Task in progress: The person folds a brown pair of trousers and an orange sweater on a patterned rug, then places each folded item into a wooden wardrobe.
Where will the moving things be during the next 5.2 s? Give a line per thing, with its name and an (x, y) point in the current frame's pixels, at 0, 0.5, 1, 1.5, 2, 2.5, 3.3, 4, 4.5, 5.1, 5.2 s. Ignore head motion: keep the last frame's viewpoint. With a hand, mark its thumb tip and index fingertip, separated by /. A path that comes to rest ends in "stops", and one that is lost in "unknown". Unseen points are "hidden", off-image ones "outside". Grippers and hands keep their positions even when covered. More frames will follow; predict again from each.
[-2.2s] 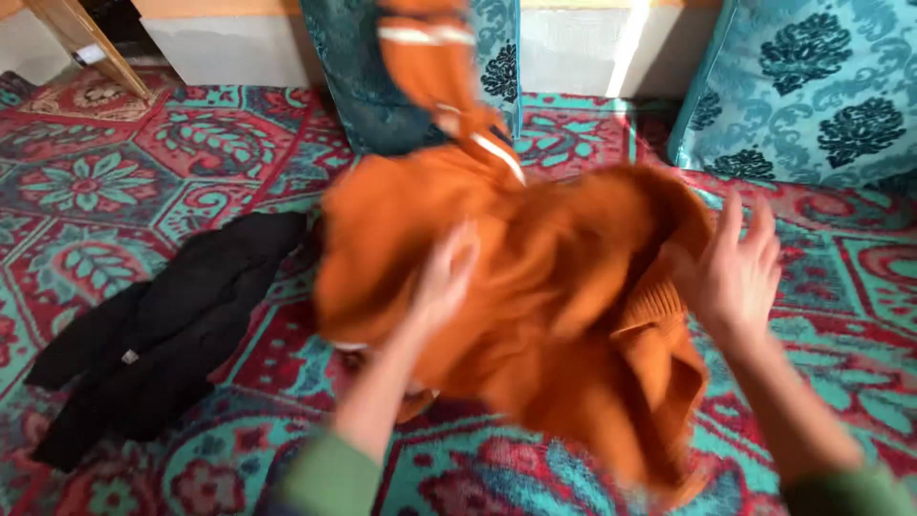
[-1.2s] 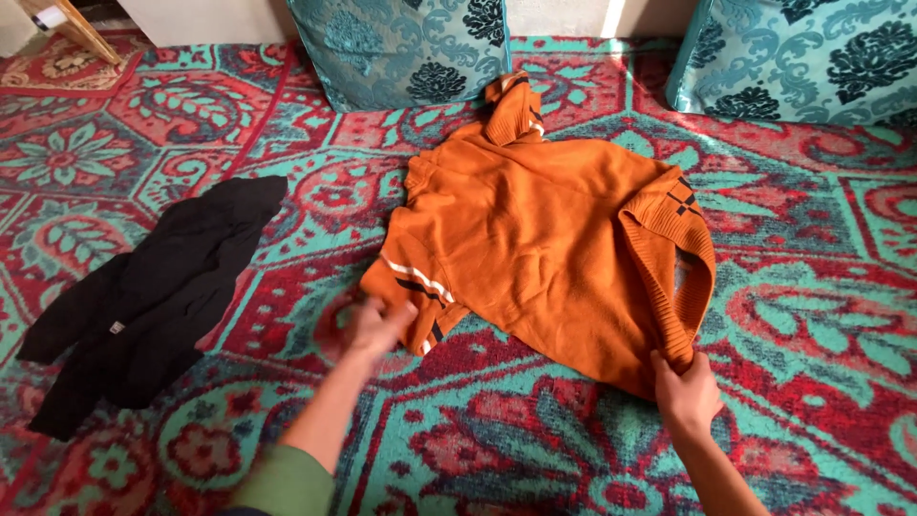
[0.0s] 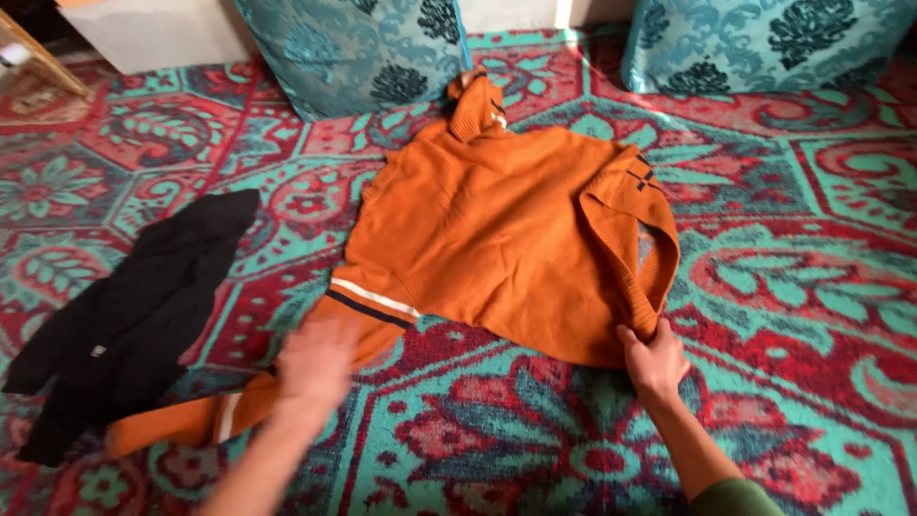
orange striped sweater: (494, 236) (489, 235) (533, 296) (546, 273) (551, 260) (550, 254) (551, 282) (544, 278) (533, 280) (532, 255) (531, 264)
left hand: (341, 357)/(347, 339) (411, 322)/(419, 306) (513, 298)/(511, 301) (492, 225)/(494, 206) (499, 222)/(502, 199) (497, 222)/(501, 198) (417, 311)/(407, 284) (358, 328)/(349, 328) (429, 258)/(427, 228) (441, 182)/(428, 164) (483, 187)/(478, 161)
right hand: (615, 327)/(642, 334) (648, 329)/(657, 334) (733, 324)/(738, 307) (729, 241)/(752, 212) (746, 202)/(759, 209) (666, 241)/(679, 218) (695, 369)/(735, 344) (558, 365)/(573, 325) (597, 246)/(610, 216) (624, 231)/(650, 201) (625, 232)/(650, 201)

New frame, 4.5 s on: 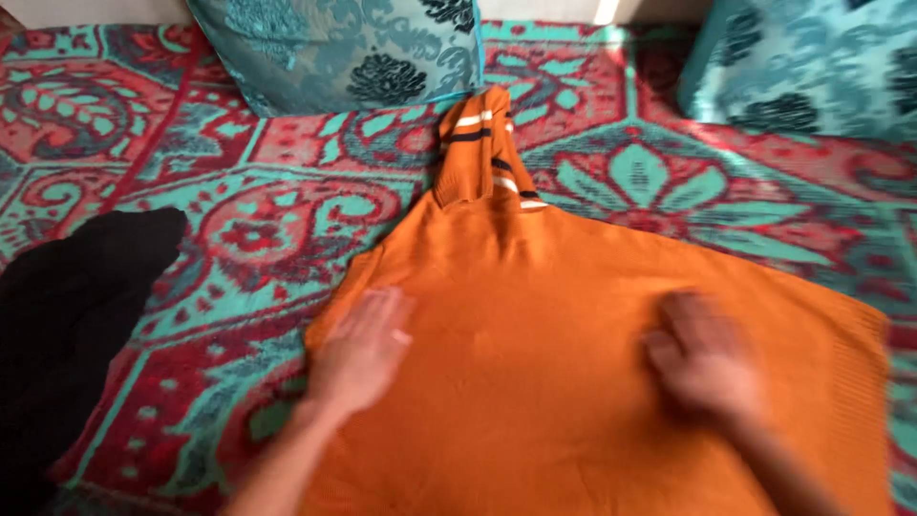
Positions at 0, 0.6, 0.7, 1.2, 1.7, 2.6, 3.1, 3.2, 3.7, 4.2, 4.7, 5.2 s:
orange striped sweater: (559, 387) (560, 350) (555, 357) (555, 349) (543, 348) (569, 396) (582, 424) (587, 420) (525, 365) (576, 402) (573, 482) outside
left hand: (416, 341)/(416, 297) (439, 229)/(421, 201) (496, 244)/(492, 207) (506, 235)/(489, 201) (483, 235)/(484, 206) (360, 422)/(343, 382) outside/(275, 501) outside/(208, 509) outside outside outside outside
right hand: (648, 343)/(667, 300) (687, 326)/(723, 284) (689, 327)/(724, 284) (797, 305)/(836, 282) (632, 341)/(657, 304) outside outside outside outside outside outside outside

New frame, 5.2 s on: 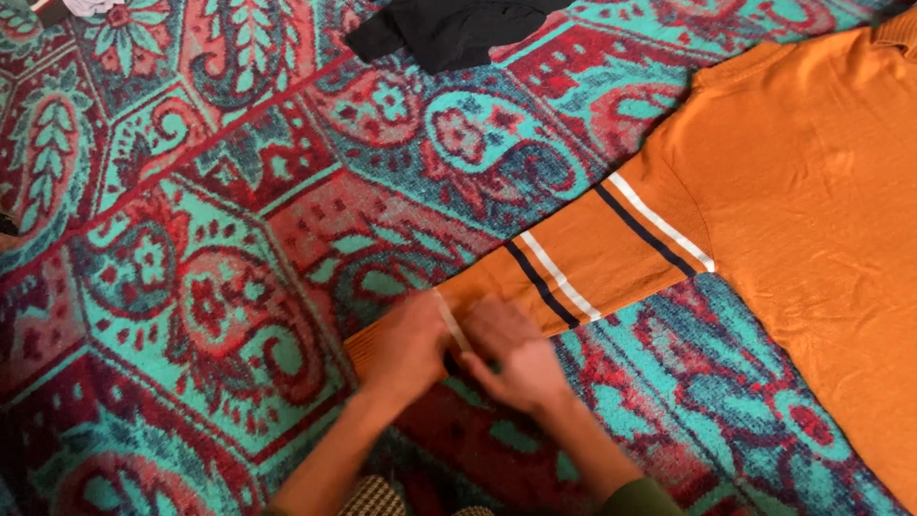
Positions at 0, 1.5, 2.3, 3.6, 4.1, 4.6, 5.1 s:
orange striped sweater: (845, 229) (909, 249) (914, 202) outside outside outside outside
left hand: (437, 328)/(441, 306) (387, 326)/(382, 310) (711, 221)/(738, 186) (882, 59)/(905, 19) (890, 49)/outside (889, 54)/outside (892, 52)/outside
right hand: (460, 355)/(472, 343) (543, 305)/(541, 278) (780, 206)/(797, 179) outside outside outside outside

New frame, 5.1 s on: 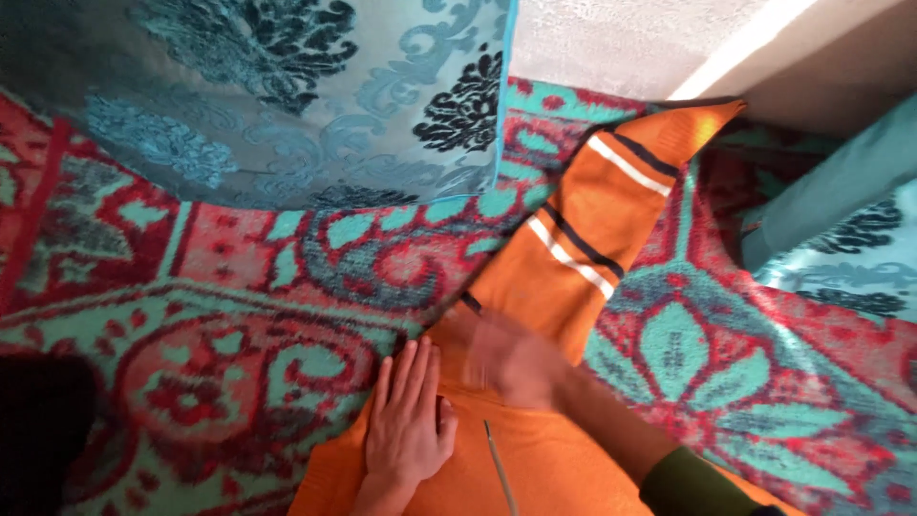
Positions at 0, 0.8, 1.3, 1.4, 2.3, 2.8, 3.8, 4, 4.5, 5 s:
orange striped sweater: (509, 473) (540, 312) (547, 307) (549, 309) (561, 512) outside outside outside outside outside
left hand: (444, 405)/(434, 349) (531, 317)/(533, 265) (524, 320)/(527, 267) (524, 318)/(527, 268) (513, 303)/(520, 259) (481, 451)/(475, 407) outside outside outside outside
right hand: (489, 349)/(461, 321) (635, 200)/(652, 166) (617, 163)/(620, 159) (568, 204)/(559, 187) (576, 489)/(598, 438) (601, 485)/(634, 435) outside outside outside outside

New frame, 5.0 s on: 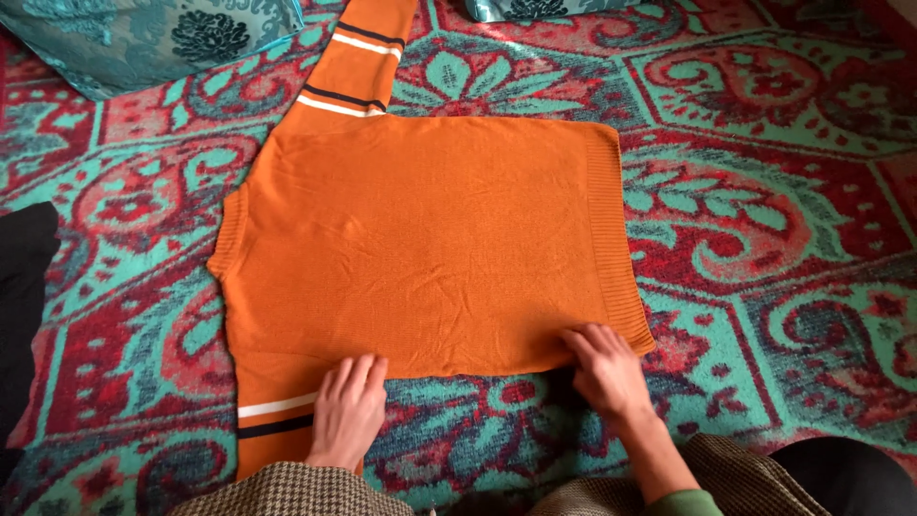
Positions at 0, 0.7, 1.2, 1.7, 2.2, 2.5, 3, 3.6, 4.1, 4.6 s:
orange striped sweater: (423, 244) (439, 218) (434, 197) (439, 195) (448, 194) (441, 193) (426, 180) (450, 199) (454, 193) (447, 189)
left hand: (376, 384)/(383, 356) (324, 304)/(338, 279) (364, 217)/(378, 199) (432, 249)/(425, 216) (334, 342)/(308, 341) (338, 232)/(345, 218) (331, 237)/(335, 216) (302, 259)/(295, 248) (255, 256)/(272, 243) (355, 253)/(353, 216)
right hand: (589, 365)/(561, 330) (611, 270)/(593, 257) (578, 221)/(575, 207) (568, 223)/(589, 195) (476, 273)/(483, 250) (379, 282)/(378, 276) (363, 13)/(365, 24) (597, 227)/(592, 227) (632, 224)/(637, 223) (564, 211)/(571, 194)

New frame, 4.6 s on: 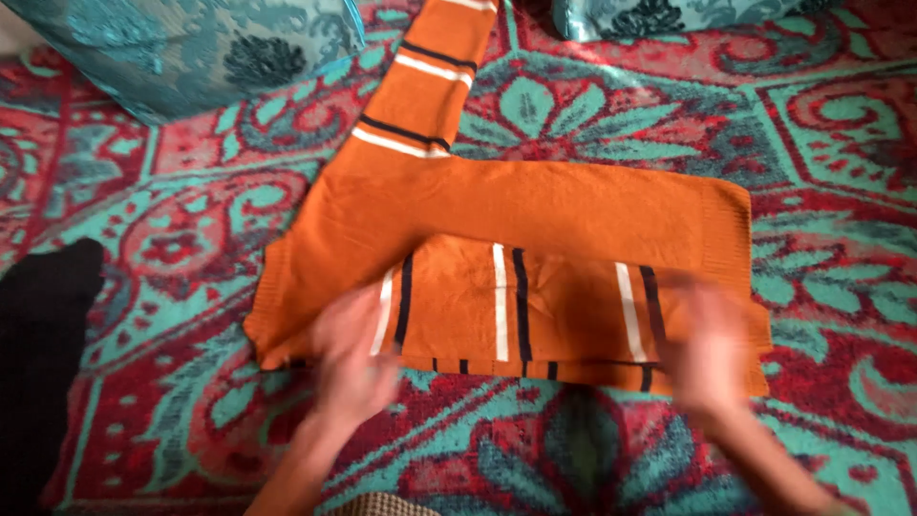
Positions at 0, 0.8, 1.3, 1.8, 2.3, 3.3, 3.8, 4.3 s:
orange striped sweater: (509, 265) (502, 264) (502, 262) (516, 270) (515, 281) (494, 314) (496, 317) (507, 318)
left hand: (395, 346)/(396, 302) (489, 312)/(486, 269) (390, 316)/(383, 280) (409, 211)/(432, 192) (439, 181)/(454, 166) (441, 362)/(439, 329) (495, 311)/(489, 260) (346, 268)/(341, 234)
right hand: (657, 306)/(668, 286) (575, 315)/(590, 273) (562, 319)/(581, 277) (635, 242)/(639, 213) (657, 206)/(667, 177) (729, 371)/(714, 358) (652, 293)/(679, 256) (544, 310)/(539, 293)

